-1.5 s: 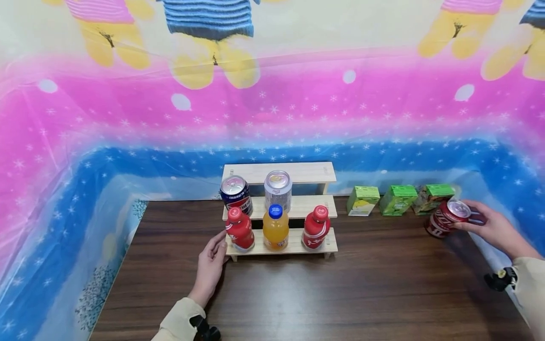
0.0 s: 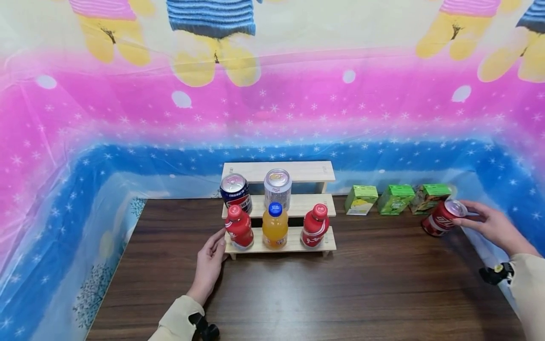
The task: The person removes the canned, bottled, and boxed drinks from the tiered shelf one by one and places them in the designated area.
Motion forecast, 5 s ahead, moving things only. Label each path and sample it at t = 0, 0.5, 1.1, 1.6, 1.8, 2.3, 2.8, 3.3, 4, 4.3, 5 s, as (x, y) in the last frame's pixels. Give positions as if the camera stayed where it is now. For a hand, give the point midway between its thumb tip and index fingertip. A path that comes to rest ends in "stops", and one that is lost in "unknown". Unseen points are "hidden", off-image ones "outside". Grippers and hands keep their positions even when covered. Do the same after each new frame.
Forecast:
silver can: (277, 188) (277, 188) (277, 188) (277, 188) (277, 188) (277, 188) (277, 188) (277, 188) (278, 189) (280, 189) (305, 188)
right hand: (441, 208) (450, 197) (419, 187) (382, 176) (366, 172) (328, 164) (298, 162) (273, 171) (267, 184) (270, 185) (295, 181)

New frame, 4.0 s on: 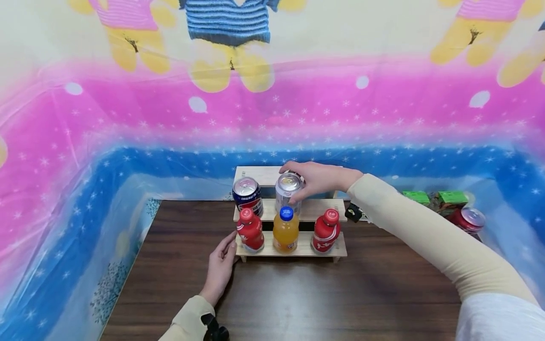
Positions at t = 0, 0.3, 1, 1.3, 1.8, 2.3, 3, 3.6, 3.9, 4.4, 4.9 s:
silver can: (289, 192) (291, 193) (315, 193) (338, 191) (379, 197) (414, 205) (423, 218) (419, 223) stops
right hand: (279, 188) (281, 188) (307, 185) (329, 184) (371, 190) (406, 198) (415, 209) (411, 214) stops

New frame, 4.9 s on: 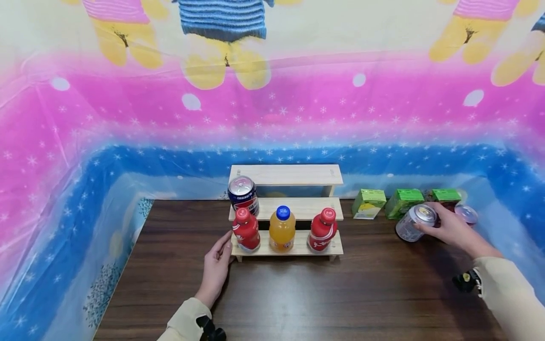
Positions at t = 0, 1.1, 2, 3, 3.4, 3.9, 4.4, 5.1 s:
silver can: (416, 223) (428, 228) stops
right hand: (406, 212) (393, 187) (332, 159) (259, 156) (240, 172) (230, 190) (231, 194) (240, 188)

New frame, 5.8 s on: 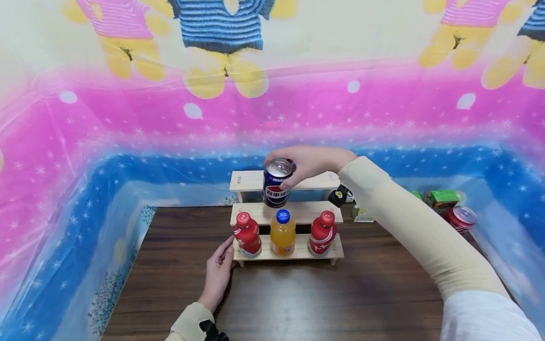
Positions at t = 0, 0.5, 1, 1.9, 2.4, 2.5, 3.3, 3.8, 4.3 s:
blue Pepsi can: (278, 183) (308, 171) (342, 177) (382, 201) (386, 212) (385, 213) (377, 226) stops
right hand: (268, 176) (297, 165) (332, 170) (370, 193) (372, 203) (372, 205) (366, 218) (366, 218) (368, 212)

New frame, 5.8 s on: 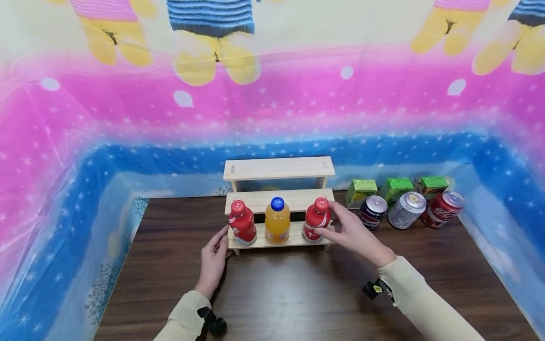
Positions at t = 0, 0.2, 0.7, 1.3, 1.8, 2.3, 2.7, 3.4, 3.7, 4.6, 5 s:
red bottle: (317, 220) (317, 220) (326, 224) (366, 234) (407, 234) (440, 232) (455, 231) (461, 229) stops
right hand: (309, 216) (309, 216) (318, 220) (359, 229) (398, 230) (430, 228) (445, 227) (451, 226) (453, 224) (457, 226) (419, 219)

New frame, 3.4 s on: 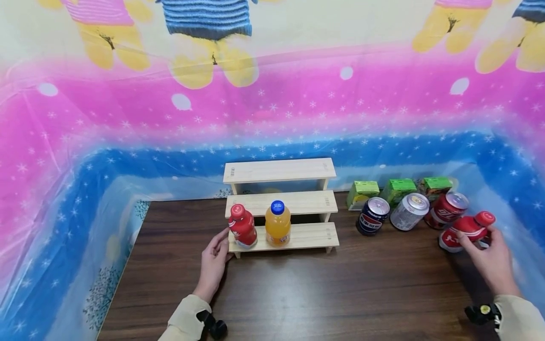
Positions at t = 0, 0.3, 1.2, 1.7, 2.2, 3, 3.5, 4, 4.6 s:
right hand: (455, 227) (457, 226) (461, 228) (422, 221) (379, 209) (328, 198) (292, 204) (270, 212) (273, 216)

